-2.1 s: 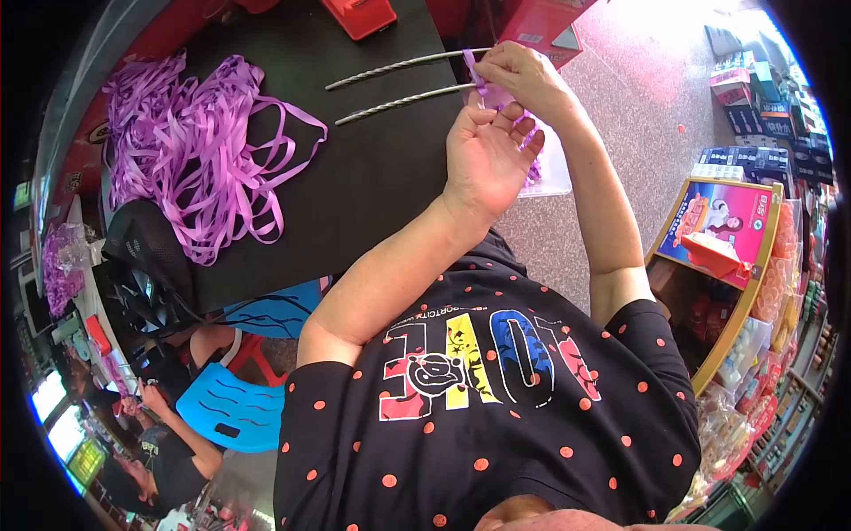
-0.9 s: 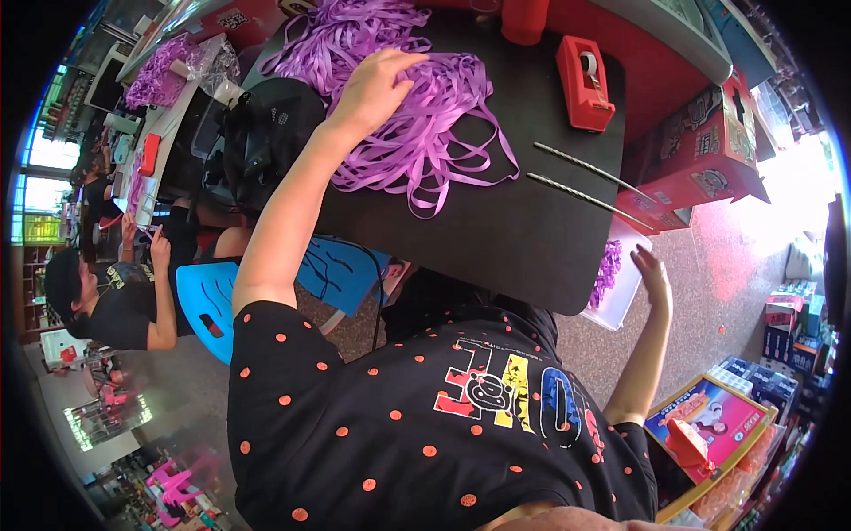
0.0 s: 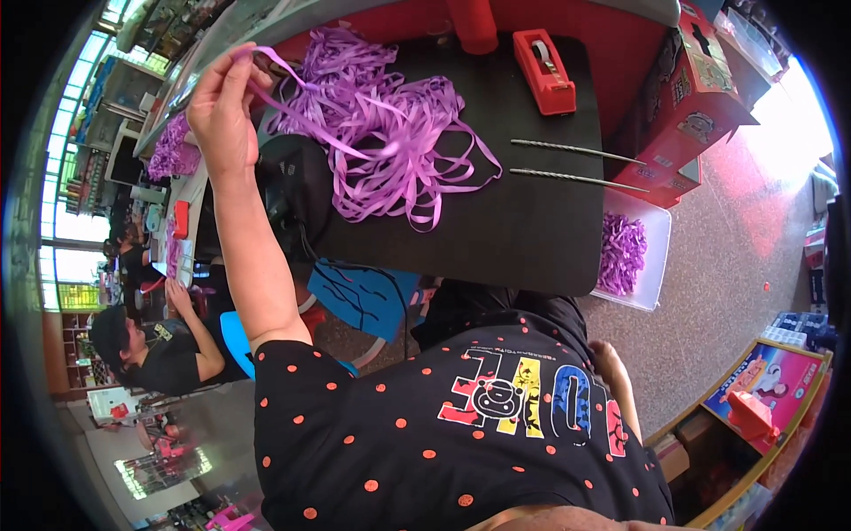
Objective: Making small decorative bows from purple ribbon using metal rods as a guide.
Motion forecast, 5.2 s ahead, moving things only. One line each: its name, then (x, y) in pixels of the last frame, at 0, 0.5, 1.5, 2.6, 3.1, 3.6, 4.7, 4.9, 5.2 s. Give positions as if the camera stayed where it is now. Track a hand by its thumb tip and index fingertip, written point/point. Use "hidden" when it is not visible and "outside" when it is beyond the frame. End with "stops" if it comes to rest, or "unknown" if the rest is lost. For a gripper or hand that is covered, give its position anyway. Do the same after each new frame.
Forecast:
purple ribbon strip: (275, 64) (377, 74) (437, 101) hidden hidden hidden hidden hidden hidden
white paper tissue: hidden hidden hidden hidden hidden (636, 363) (654, 333) (652, 336) (652, 314)
left hand: (243, 62)/(250, 46) (350, 69)/(360, 57) (407, 88)/(418, 75) (591, 285)/(611, 273) (568, 341)/(583, 333) (595, 344)/(610, 328) (640, 340)/(638, 334) (640, 340)/(636, 334) (651, 300)/(646, 306)
right hand: (588, 353)/(586, 353) (579, 368)/(583, 359) (578, 338)/(577, 332) (581, 358)/(583, 342) (578, 354)/(578, 348) (659, 370)/(656, 363) (663, 342)/(671, 315) (659, 334)/(665, 323) (668, 327)/(686, 316)

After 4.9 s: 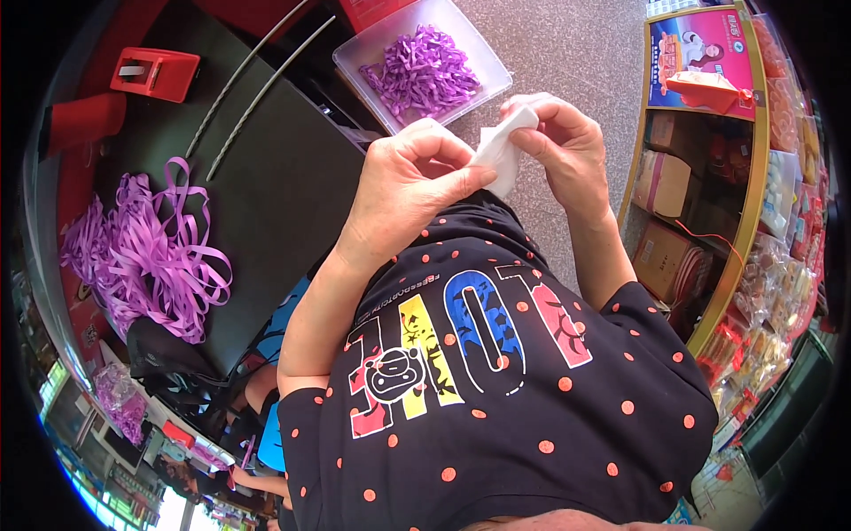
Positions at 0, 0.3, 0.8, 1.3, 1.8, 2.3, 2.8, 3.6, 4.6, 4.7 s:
white paper tissue: (503, 146) (469, 129) (450, 121) (454, 100) (577, 463) (615, 434) (546, 422) (451, 88) (495, 190) (495, 190)
left hand: (487, 171)/(478, 166) (447, 119)/(453, 128) (444, 110)/(443, 112) (374, 134)/(361, 71) outside outside (477, 320)/(456, 237) (409, 129)/(389, 54) (138, 285)/(172, 186) (142, 289)/(176, 191)
right hand: (512, 134)/(509, 112) (513, 117)/(525, 82) (478, 133)/(466, 128) (600, 83)/(550, 43) (689, 327)/(717, 361) (618, 258)/(650, 244) (693, 453)/(683, 481) (584, 115)/(492, 54) (506, 174)/(505, 175) (509, 192)/(512, 194)

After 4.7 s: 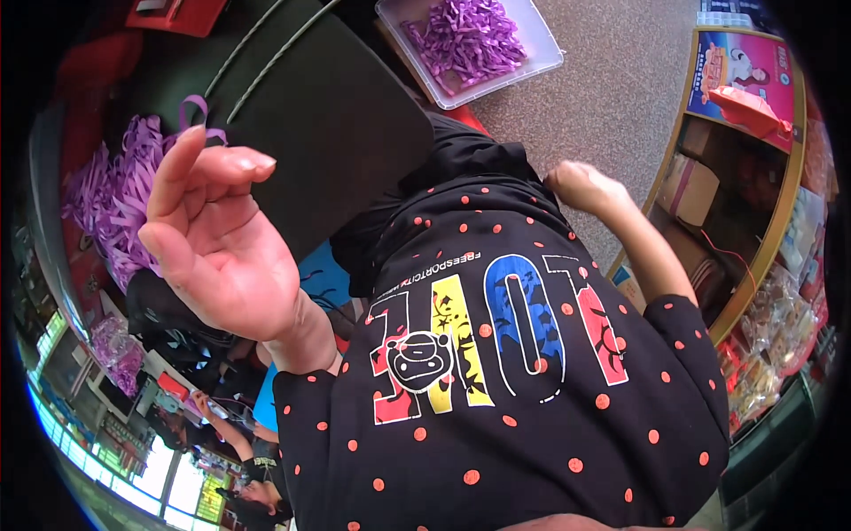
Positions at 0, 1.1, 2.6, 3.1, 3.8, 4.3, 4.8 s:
left hand: (137, 253)/(190, 127) (175, 165)/(173, 150) outside outside outside outside outside
right hand: (552, 172)/(553, 175) (503, 183)/(484, 165) outside outside outside outside outside

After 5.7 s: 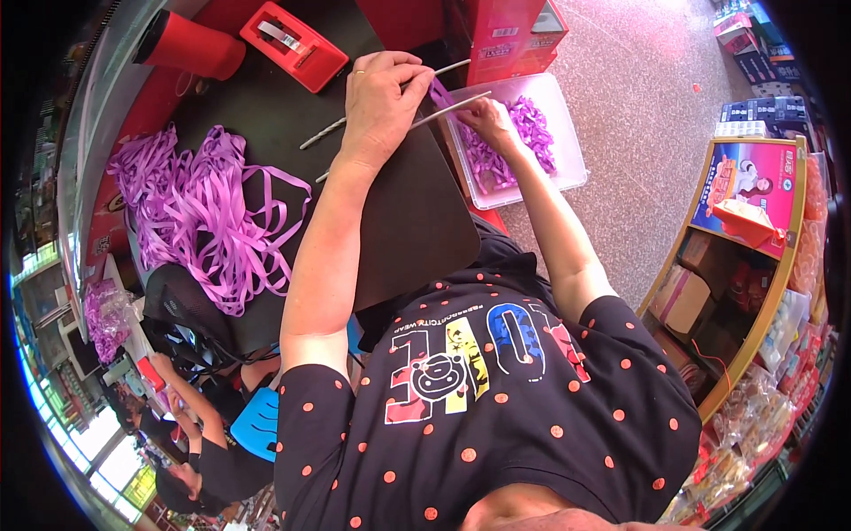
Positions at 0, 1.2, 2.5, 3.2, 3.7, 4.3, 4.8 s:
purple ribbon strip: (444, 100) (482, 164) (469, 93) (417, 36) (453, 88) (470, 133) (471, 137)
right hand: (455, 114)/(455, 111) (525, 259)/(527, 252) (675, 181)/(572, 47) outside (439, 27)/(420, 28) (538, 199)/(519, 183) (557, 196)/(523, 171)

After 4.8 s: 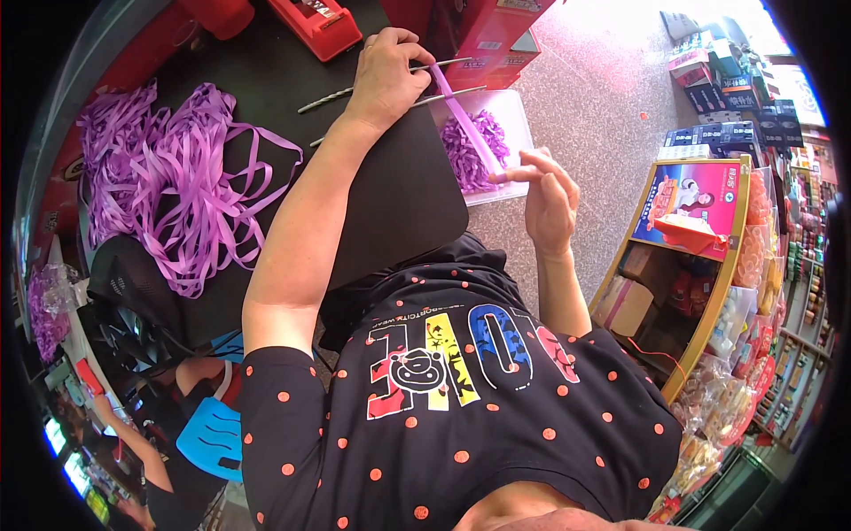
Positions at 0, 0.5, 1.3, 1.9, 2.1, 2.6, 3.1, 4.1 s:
purple ribbon strip: (465, 122) (464, 124) (464, 126) (462, 106) (451, 83) (433, 62) (442, 85) (442, 84)
left hand: (419, 71)/(428, 60) (422, 73)/(429, 62) (419, 71)/(427, 60) (421, 72)/(428, 62) (418, 71)/(422, 60) (420, 73)/(423, 64) (421, 71)/(428, 61) (465, 112)/(474, 116)
right hand: (543, 174)/(514, 152) (522, 179)/(498, 153) (525, 189)/(505, 165) (547, 148)/(522, 100) (524, 30)/(483, 2) outside (448, 38)/(422, 37) (494, 89)/(467, 93)

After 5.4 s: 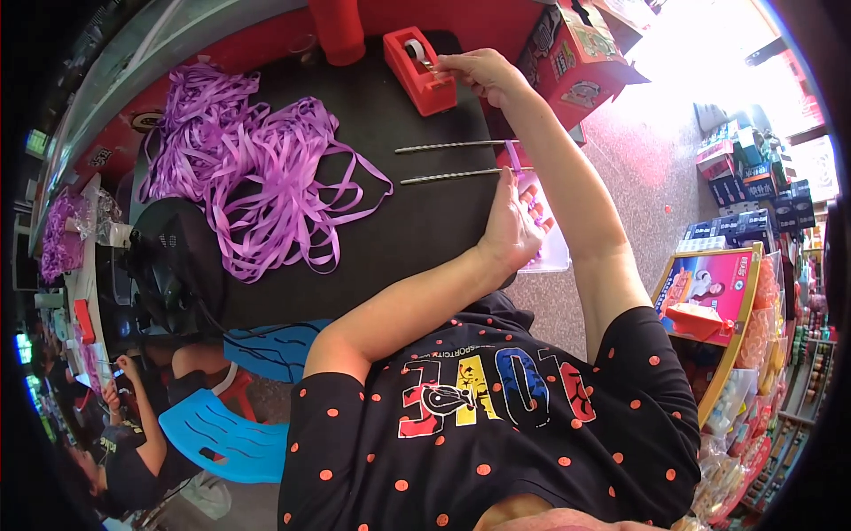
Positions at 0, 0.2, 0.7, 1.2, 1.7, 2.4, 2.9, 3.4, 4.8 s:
piece of clear tape: (429, 64) (429, 65) (440, 78) (443, 84) (507, 128) (528, 170) (542, 196) (512, 150) hidden
right hand: (438, 57)/(440, 68) (433, 59)/(438, 69) (450, 73)/(454, 80) (446, 86)/(450, 93) (503, 106)/(505, 145) (543, 182)/(531, 171) (547, 199)/(545, 198) (515, 150)/(516, 154) (508, 157)/(487, 156)

